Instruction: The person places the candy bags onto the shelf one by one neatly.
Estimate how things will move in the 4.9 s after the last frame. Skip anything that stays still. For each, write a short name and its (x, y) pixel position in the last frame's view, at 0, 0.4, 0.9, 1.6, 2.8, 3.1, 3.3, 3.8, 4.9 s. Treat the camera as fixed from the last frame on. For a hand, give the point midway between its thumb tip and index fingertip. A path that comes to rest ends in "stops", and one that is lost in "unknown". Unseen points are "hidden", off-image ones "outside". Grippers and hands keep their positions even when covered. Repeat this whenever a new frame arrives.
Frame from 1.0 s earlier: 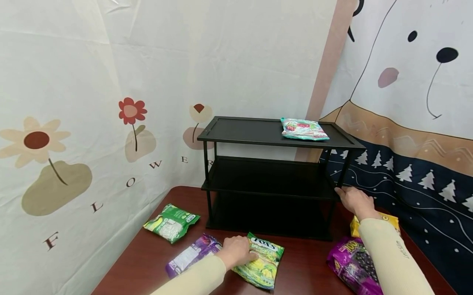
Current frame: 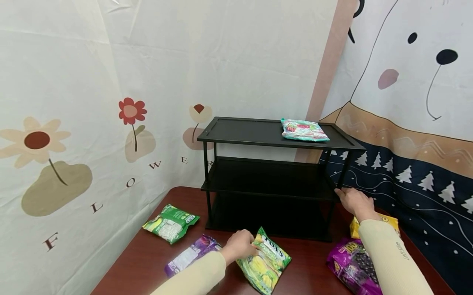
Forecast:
green and yellow Fox's candy bag: (263, 261) (266, 261) (269, 249) (268, 213) (260, 141) (258, 124) (255, 118) (253, 131) (252, 129)
left hand: (248, 254) (254, 251) (256, 241) (250, 207) (238, 135) (237, 119) (235, 114) (241, 117) (253, 144)

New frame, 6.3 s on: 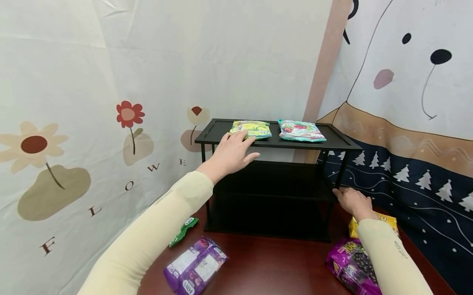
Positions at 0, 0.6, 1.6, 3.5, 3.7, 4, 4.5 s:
green and yellow Fox's candy bag: (184, 230) (184, 230) (184, 230) (179, 219) (178, 218) (177, 215) (175, 213)
left hand: (251, 146) (234, 153) (153, 174) (152, 225) unknown

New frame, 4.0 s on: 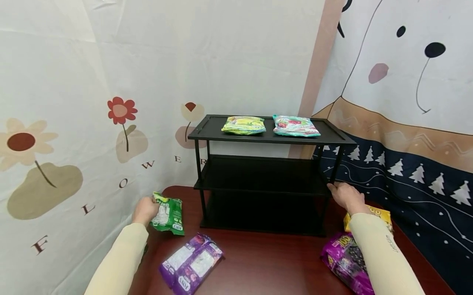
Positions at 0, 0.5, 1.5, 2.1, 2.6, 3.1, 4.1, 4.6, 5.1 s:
green and yellow Fox's candy bag: (167, 214) (164, 211) (184, 212) (178, 215) (176, 214) (177, 218) (168, 225) (167, 226) (171, 223)
left hand: (146, 208) (147, 203) (175, 215) (177, 217) (179, 220) (173, 226) (163, 224) (147, 224) (154, 218)

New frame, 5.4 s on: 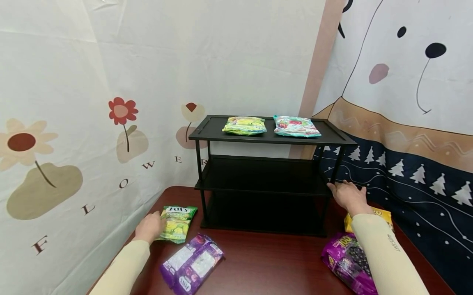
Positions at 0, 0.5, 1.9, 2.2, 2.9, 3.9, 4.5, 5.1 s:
green and yellow Fox's candy bag: (174, 224) (174, 224) hidden hidden (175, 218) (174, 203) (168, 193) (170, 186)

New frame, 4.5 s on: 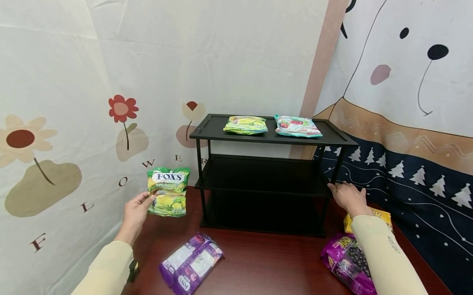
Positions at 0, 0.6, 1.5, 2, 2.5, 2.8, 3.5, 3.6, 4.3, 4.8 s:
green and yellow Fox's candy bag: (168, 192) (171, 185) (195, 186) (211, 184) (222, 182) (229, 180) (237, 172) (237, 175) stops
left hand: (147, 194) (151, 189) (173, 186) (189, 183) (201, 180) (207, 176) (218, 165) (218, 165) (228, 171) (232, 184)

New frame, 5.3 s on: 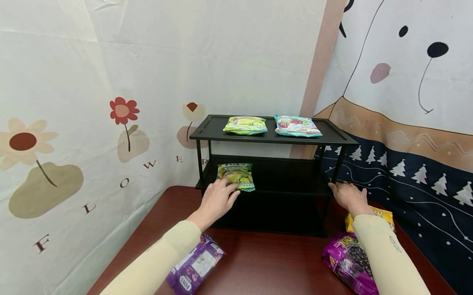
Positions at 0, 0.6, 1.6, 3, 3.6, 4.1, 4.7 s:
left hand: (233, 189) (235, 188) (236, 185) (238, 184) (222, 180) (200, 174) (196, 176)

